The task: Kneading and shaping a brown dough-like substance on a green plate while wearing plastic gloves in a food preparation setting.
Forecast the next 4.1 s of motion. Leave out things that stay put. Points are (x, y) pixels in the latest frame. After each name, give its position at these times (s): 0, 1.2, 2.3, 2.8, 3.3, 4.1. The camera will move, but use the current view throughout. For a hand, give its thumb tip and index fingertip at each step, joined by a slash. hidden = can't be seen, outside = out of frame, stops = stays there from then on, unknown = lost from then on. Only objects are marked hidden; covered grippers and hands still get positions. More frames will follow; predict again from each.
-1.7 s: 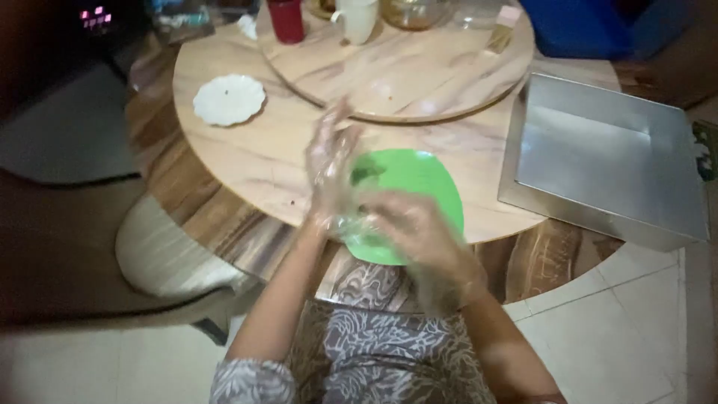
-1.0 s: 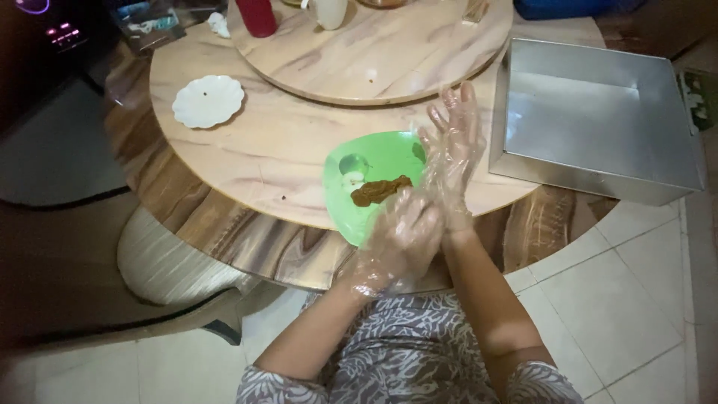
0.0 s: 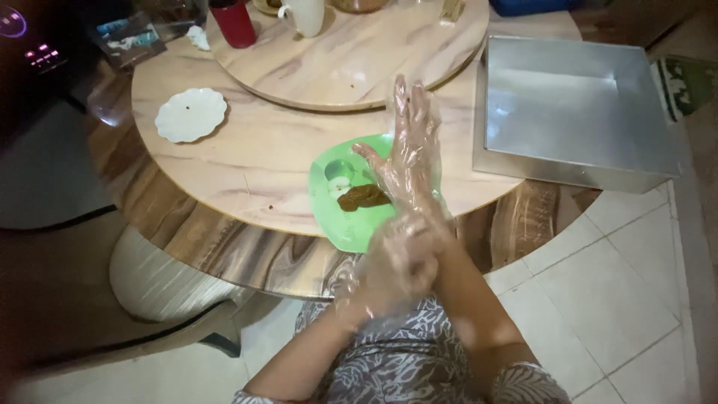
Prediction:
brown dough piece: (366, 198) (366, 198) (371, 180) (359, 181) (362, 183) (375, 174)
left hand: (436, 251)/(437, 238) (361, 211)/(359, 220) (360, 193)/(358, 194) (360, 202)/(362, 183) (364, 203)/(365, 188) (374, 196)/(373, 184)
right hand: (350, 145)/(404, 79) (392, 206)/(435, 50) (376, 177)/(364, 175) (371, 196)/(361, 179) (371, 187)/(363, 175) (386, 181)/(387, 174)

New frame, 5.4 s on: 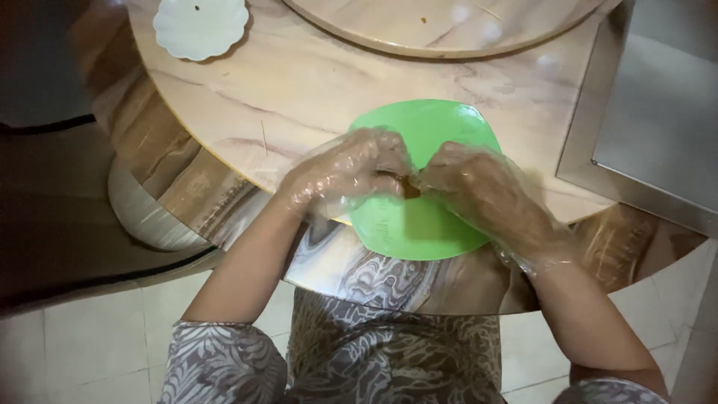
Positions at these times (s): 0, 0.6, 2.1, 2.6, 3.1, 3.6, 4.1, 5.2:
brown dough piece: (407, 187) (423, 172) (434, 181) (427, 179) (419, 177) (440, 177) (447, 173) (431, 179)
left hand: (407, 195)/(406, 183) (412, 188)/(412, 176) (426, 190)/(422, 182) (419, 193)/(416, 180) (421, 194)/(429, 166) (414, 188)/(435, 158) (426, 184)/(435, 157) (420, 186)/(431, 164)
right hand: (429, 184)/(424, 186) (420, 189)/(417, 179) (439, 172)/(432, 168) (428, 193)/(425, 178) (425, 186)/(425, 175) (508, 112)/(614, 8) (501, 113)/(619, 13) (456, 158)/(454, 85)

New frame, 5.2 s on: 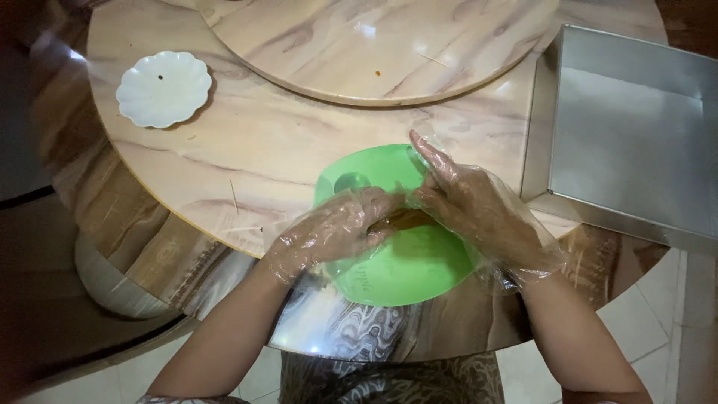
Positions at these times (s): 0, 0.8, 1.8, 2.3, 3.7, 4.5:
brown dough piece: (405, 220) (387, 221) (376, 225) (365, 230) (392, 219) (404, 220)
left hand: (395, 228)/(403, 205) (382, 233)/(397, 209) (361, 231)/(368, 224) (364, 224)/(373, 216) (387, 233)/(388, 225) (387, 239)/(390, 213)
right hand: (425, 200)/(413, 133) (407, 214)/(397, 152) (406, 228)/(392, 217) (391, 236)/(384, 236) (389, 225)/(390, 217) (424, 242)/(407, 212)

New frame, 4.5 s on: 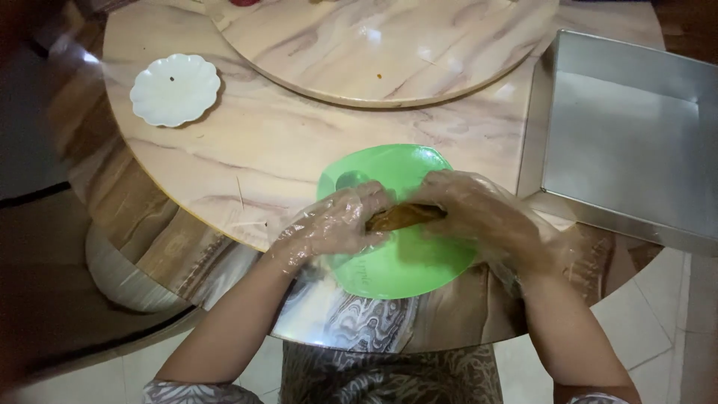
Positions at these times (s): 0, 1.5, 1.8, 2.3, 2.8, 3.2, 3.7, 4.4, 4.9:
brown dough piece: (402, 217) (385, 232) (387, 227) (395, 227) (406, 233) (401, 236) (392, 229) (393, 231) (399, 234)
left hand: (385, 235)/(388, 210) (370, 250)/(389, 220) (373, 245)/(390, 212) (384, 242)/(390, 223) (386, 233)/(388, 223) (392, 230)/(403, 204) (399, 264)/(389, 218) (394, 254)/(382, 223) (395, 242)/(391, 232)
right hand: (420, 238)/(404, 210) (410, 244)/(383, 217) (413, 236)/(403, 224) (395, 242)/(398, 220) (422, 259)/(394, 213) (407, 259)/(381, 203) (392, 250)/(400, 224) (400, 246)/(390, 210) (407, 238)/(396, 224)

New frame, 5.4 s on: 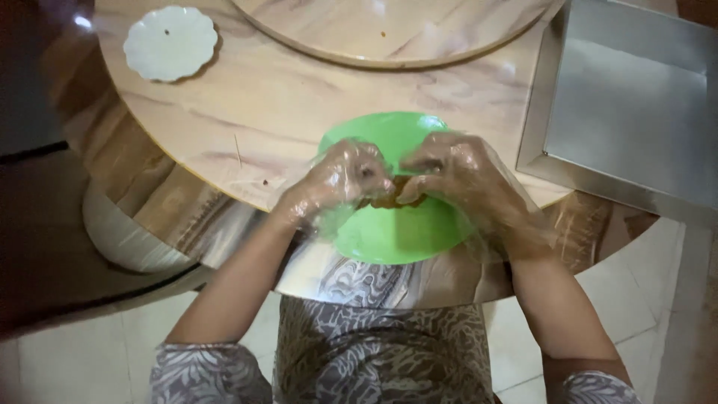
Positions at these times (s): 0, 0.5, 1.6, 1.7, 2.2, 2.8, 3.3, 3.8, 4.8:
brown dough piece: (392, 195) (397, 199) (403, 192) (398, 190) (382, 197) (394, 188) (395, 187) (393, 185) (378, 187)
left hand: (388, 186)/(388, 184) (392, 192)/(390, 186) (390, 208)/(399, 187) (385, 206)/(395, 185) (365, 211)/(378, 183) (372, 208)/(386, 181) (393, 193)/(394, 187) (377, 206)/(394, 178) (388, 206)/(396, 177)
right hand: (400, 191)/(400, 179) (395, 192)/(389, 183) (401, 198)/(398, 183) (404, 194)/(395, 179) (385, 219)/(387, 179) (398, 195)/(389, 168) (413, 180)/(414, 173) (414, 176)/(413, 168) (394, 184)/(382, 175)

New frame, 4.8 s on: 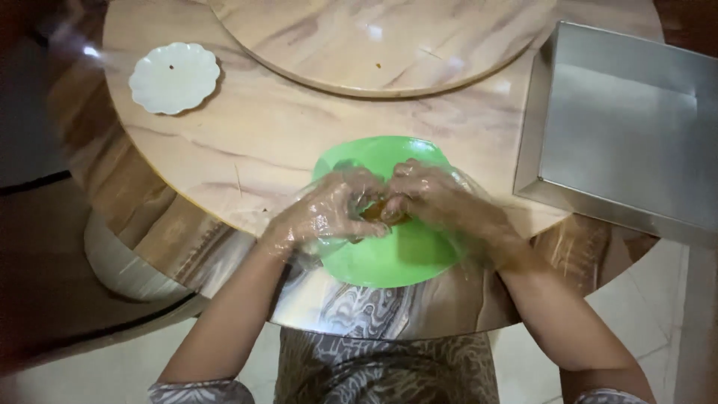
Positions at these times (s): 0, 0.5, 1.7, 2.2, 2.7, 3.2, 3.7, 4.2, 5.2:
brown dough piece: (377, 211) (386, 194) (386, 205) (392, 197) (393, 200) (398, 201) (389, 210) (371, 214) (383, 202)
left hand: (387, 230)/(394, 200) (379, 206)/(385, 195) (358, 217)/(370, 204) (390, 221)/(388, 199) (383, 222)/(390, 203) (389, 205)/(391, 197) (388, 210)/(390, 199) (374, 216)/(376, 203) (363, 204)/(369, 197)
right hand: (393, 208)/(380, 198) (394, 207)/(396, 199) (410, 198)/(404, 193) (397, 215)/(387, 191) (406, 213)/(399, 195) (407, 198)/(401, 187) (389, 201)/(381, 187) (384, 209)/(390, 204) (394, 185)/(388, 173)

